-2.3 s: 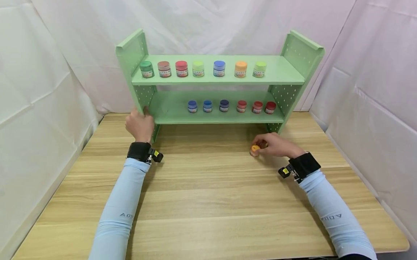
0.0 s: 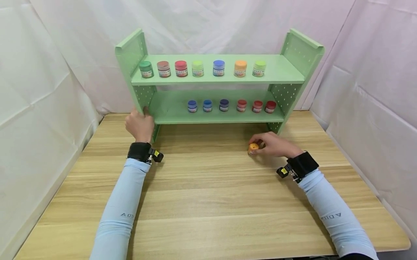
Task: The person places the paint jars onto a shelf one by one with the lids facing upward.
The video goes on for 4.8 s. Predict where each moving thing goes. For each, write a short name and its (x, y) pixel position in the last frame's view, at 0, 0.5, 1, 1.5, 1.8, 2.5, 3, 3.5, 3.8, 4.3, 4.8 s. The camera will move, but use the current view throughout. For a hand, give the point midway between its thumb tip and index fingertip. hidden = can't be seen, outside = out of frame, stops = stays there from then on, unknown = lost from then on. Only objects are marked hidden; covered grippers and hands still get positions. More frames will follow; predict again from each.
small paint jar with orange lid: (253, 148) (229, 147) (195, 130) (178, 107) (178, 105) (174, 105) stops
right hand: (251, 151) (226, 149) (192, 132) (173, 108) (174, 105) (170, 106) (167, 102) (180, 111) (198, 133) (221, 147) (222, 149)

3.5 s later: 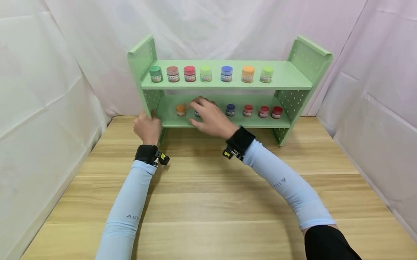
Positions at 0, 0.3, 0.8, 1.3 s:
right hand: (187, 115) (205, 136) (227, 151) (228, 153)

